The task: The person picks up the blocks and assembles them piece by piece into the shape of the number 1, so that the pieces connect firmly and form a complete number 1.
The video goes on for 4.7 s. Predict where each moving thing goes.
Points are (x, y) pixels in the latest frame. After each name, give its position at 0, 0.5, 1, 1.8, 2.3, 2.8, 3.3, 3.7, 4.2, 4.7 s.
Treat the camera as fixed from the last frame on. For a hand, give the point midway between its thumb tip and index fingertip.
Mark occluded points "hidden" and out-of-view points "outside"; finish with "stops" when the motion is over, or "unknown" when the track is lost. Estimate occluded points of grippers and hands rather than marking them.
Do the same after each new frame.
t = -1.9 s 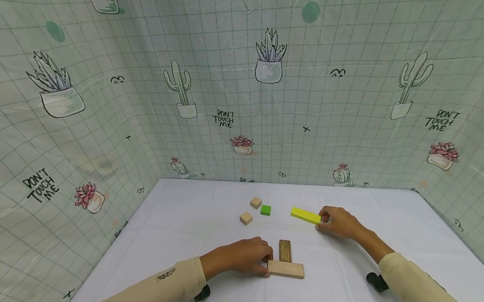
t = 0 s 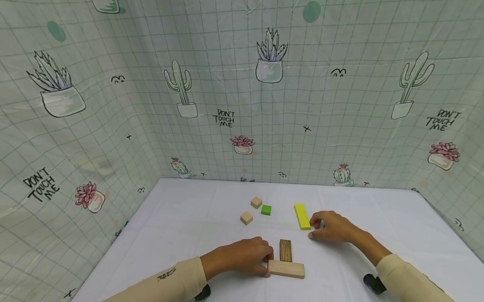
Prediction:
right hand: (310, 230) (308, 228) (306, 219) (304, 217) stops

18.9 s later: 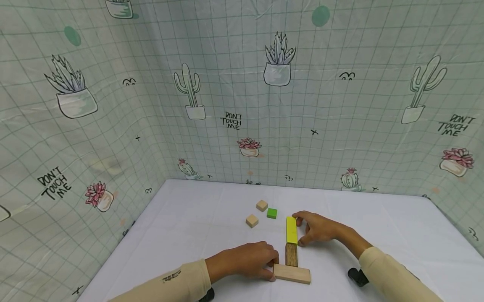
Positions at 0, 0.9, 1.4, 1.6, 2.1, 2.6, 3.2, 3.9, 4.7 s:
right hand: (296, 227) (295, 228) (295, 228) (294, 228) (294, 228) (294, 228) (294, 229) (295, 227) (297, 216)

